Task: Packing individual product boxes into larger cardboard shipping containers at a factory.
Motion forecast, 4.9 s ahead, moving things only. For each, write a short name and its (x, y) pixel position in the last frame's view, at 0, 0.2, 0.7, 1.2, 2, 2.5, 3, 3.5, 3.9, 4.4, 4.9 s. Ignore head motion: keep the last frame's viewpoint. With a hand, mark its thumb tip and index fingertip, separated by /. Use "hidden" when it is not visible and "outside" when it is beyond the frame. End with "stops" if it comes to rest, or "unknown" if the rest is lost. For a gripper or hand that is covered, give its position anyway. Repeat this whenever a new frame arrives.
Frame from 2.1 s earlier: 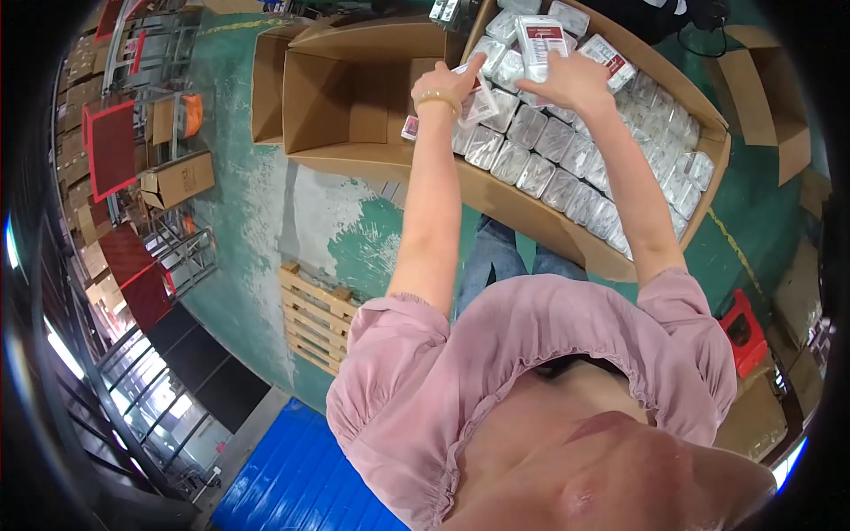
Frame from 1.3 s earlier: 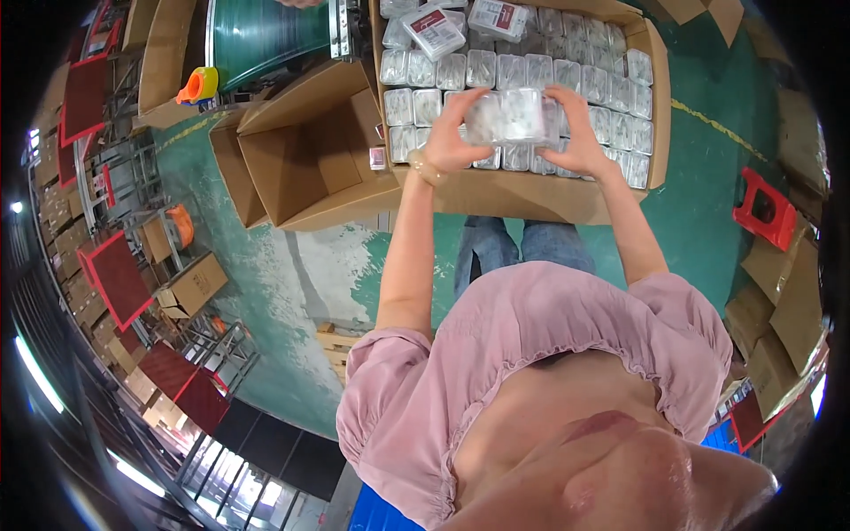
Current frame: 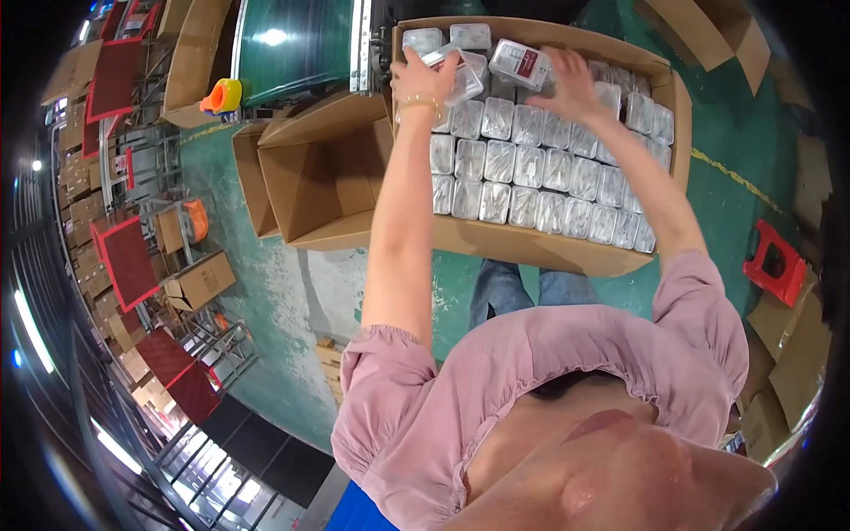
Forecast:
clear plastic box with red label: (454, 77) (464, 78) (479, 82) (439, 96) (538, 70) hidden hidden hidden hidden hidden hidden
clear plastic box with red label: (519, 64) (520, 60) (599, 70) hidden hidden hidden hidden hidden hidden hidden hidden
clear plastic box with red label: hidden hidden (524, 65) (524, 65) (596, 72) (608, 108) (390, 275) (381, 300) (377, 291) (338, 274) (362, 257)
clear plastic box with red label: (390, 189) (390, 189) (390, 189) (390, 189) (390, 189) (390, 189) (390, 189) (400, 183) (351, 173) (334, 165) (555, 84)
left hand: (458, 62)/(413, 58) (475, 62)/(428, 50) (468, 110)/(436, 55) (447, 123)/(409, 73) (548, 101)/(554, 67) (561, 124)/(533, 81) (406, 290)/(398, 268) (380, 313)/(390, 302) (376, 306)/(387, 292) (335, 288)/(349, 273) (352, 272)/(368, 262)
right hand: (542, 88)/(552, 46) (526, 79)/(541, 47) (621, 74)/(609, 67) (555, 104)/(553, 57) (629, 80)/(581, 80) (649, 132)/(614, 108) (400, 244)/(394, 217) (407, 192)/(393, 189) (360, 178)/(357, 155) (361, 184)/(358, 135) (574, 105)/(564, 60)

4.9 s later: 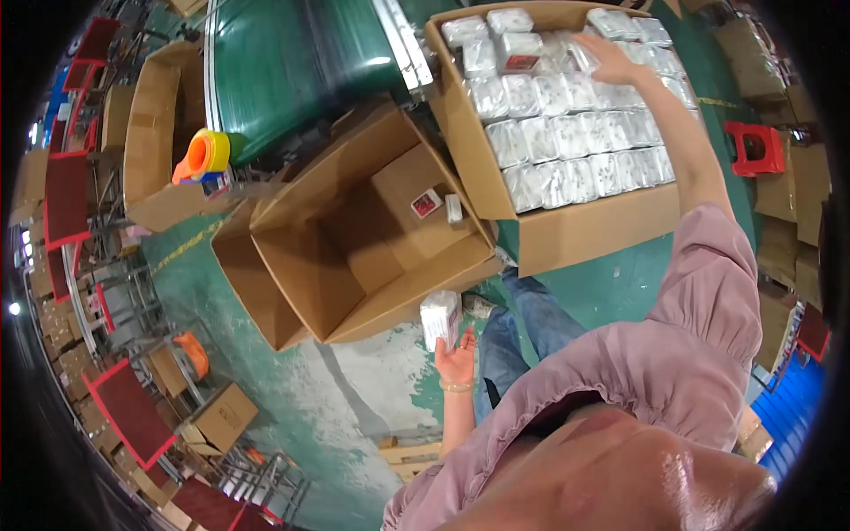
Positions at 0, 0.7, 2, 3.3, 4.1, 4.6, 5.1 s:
clear plastic box with red label: (440, 319) (444, 363) (370, 372) (534, 272) (647, 187) (679, 158) (619, 171)
clear plastic box with red label: (425, 203) (425, 203) (365, 264) (625, 194) (678, 225) (700, 240) (568, 227)
clear plastic box with red label: (453, 207) (455, 193) (387, 269) (729, 190) (625, 129) (673, 134) (673, 134)
left hand: (434, 341)/(445, 323) (451, 386)/(453, 363) (385, 403)/(379, 350) (573, 377)/(555, 201) unknown
right hand: (594, 72)/(573, 34) (456, 214)/(448, 210) (401, 249)/(370, 245) (733, 238)/(734, 137) (623, 155)/(629, 112) (680, 181)/(637, 134) (635, 206)/(640, 144)

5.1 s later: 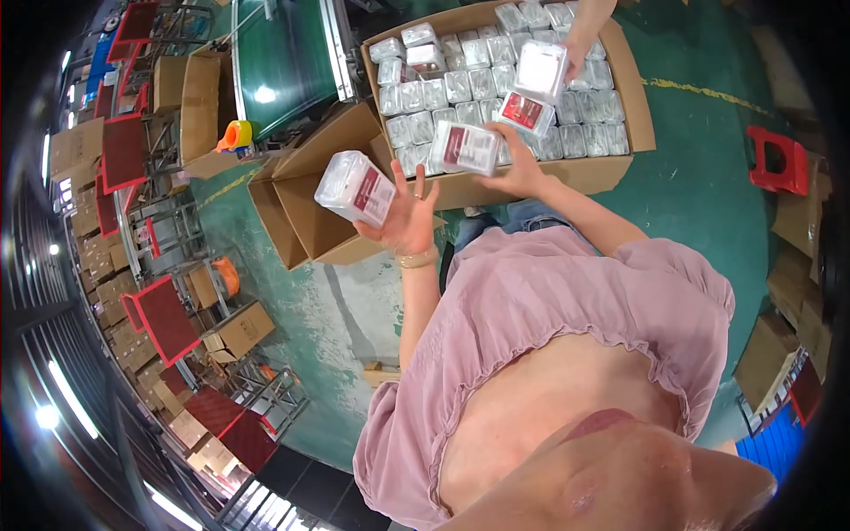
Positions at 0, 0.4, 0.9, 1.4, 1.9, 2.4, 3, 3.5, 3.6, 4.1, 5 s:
clear plastic box with red label: (465, 149) (475, 132) (475, 132) (472, 131) (477, 119) (502, 115) (447, 46) (421, 50) (415, 56) (409, 42) (450, 62)
clear plastic box with red label: (356, 189) (374, 195) (378, 182) (384, 182) (398, 201) (410, 196) (426, 192) (414, 192) (407, 181) (420, 181) (407, 201)
clear plastic box with red label: (526, 113) (520, 108) (543, 34) (536, 39) (536, 39) hidden hidden hidden hidden hidden hidden
left hand: (357, 227)/(374, 171) (370, 227)/(389, 182) (370, 213)/(389, 171) (380, 212)/(393, 175) (398, 230)/(401, 196) (409, 222)/(409, 189) (435, 213)/(408, 195) (433, 207)/(395, 197) (431, 192)/(384, 184) (439, 193)/(399, 185) (423, 214)/(389, 207)
right hand: (485, 176)/(486, 127) (525, 140)/(531, 104) (544, 57)/(573, 27) (490, 144)/(494, 103) (494, 142)/(497, 98) (547, 118)/(495, 106) (452, 57)/(461, 20) (437, 67)/(424, 39) (429, 66)/(418, 43) (429, 55)/(424, 28) (469, 45)/(461, 46)

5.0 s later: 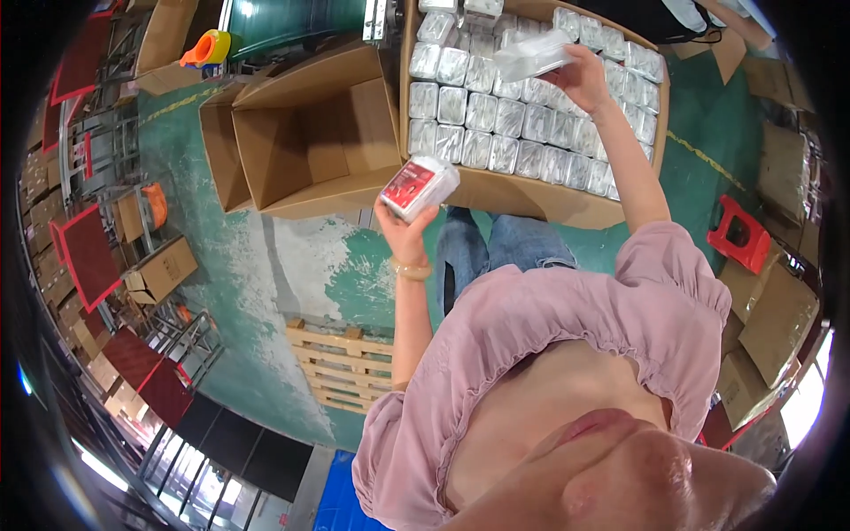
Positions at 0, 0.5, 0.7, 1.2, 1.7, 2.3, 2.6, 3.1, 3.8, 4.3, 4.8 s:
clear plastic box with red label: (534, 56) (540, 62) (497, 24) (487, 35) (518, 47) hidden hidden hidden hidden hidden hidden
clear plastic box with red label: (418, 187) (420, 189) (423, 196) (421, 204) (489, 189) (691, 227) (735, 216) (803, 161) hidden hidden hidden
clear plastic box with red label: (628, 171) (628, 171) (628, 171) (628, 171) (626, 173) (699, 290) (745, 286) (805, 220) hidden hidden hidden
left hand: (437, 210)/(392, 187) (437, 212)/(393, 191) (440, 217)/(396, 196) (435, 223)/(401, 201) (490, 213)/(463, 174) (677, 254)/(688, 206) (729, 233)/(733, 196) (800, 171)/(802, 146) unknown
right hand: (564, 50)/(541, 40) (579, 66)/(540, 14) (511, 35)/outside (465, 74)/(472, 42) (605, 178)/(644, 182) (683, 295)/(705, 298) (734, 288)/(751, 288) (796, 225)/(807, 228) unknown

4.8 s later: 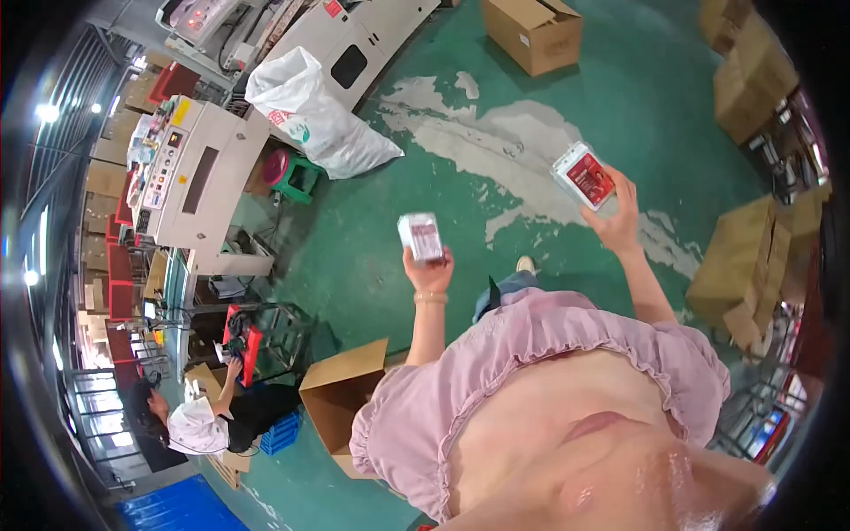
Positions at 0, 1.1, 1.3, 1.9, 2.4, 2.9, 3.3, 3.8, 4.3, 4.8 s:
clear plastic box with red label: (421, 236) outside outside outside outside outside outside outside outside outside
clear plastic box with red label: (586, 177) outside outside outside stops
left hand: (406, 246)/(430, 238) outside outside outside outside outside outside outside outside outside
right hand: (589, 208)/(608, 172) outside outside outside outside outside outside outside outside outside

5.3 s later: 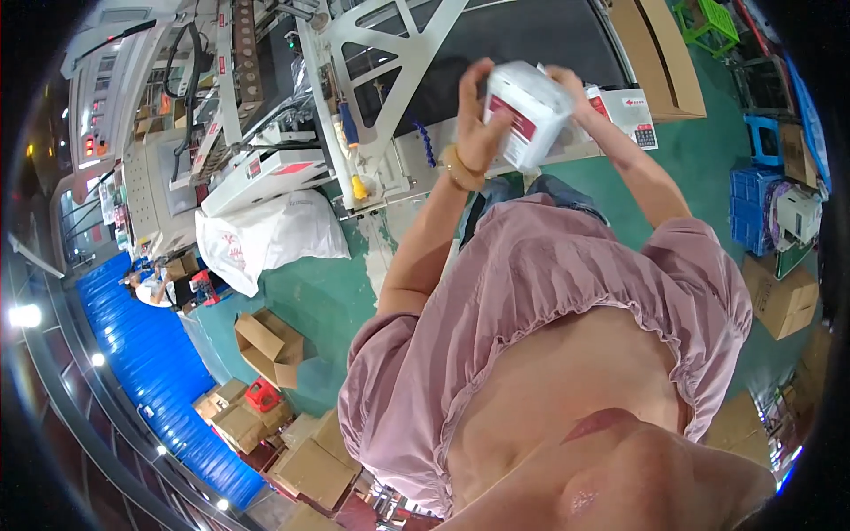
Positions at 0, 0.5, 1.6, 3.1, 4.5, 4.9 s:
clear plastic box with red label: (527, 113) (538, 23) outside hidden hidden hidden
clear plastic box with red label: (596, 105) (596, 105) (595, 98) (535, 75) (558, 88) (559, 78)
small yellowish utility knife: (543, 70) hidden (626, 118) (598, 86) (577, 52) hidden
left hand: (508, 97)/(507, 83) (436, 81)/(437, 95) (583, 111)/(566, 102) (527, 91)/(515, 75) (530, 114)/(512, 68) (540, 113)/(520, 60)
right hand: (539, 76)/(541, 78) (556, 16)/(556, 7) (606, 118)/(608, 119) (573, 77)/(579, 71) (559, 59)/(553, 61) (533, 87)/(526, 74)

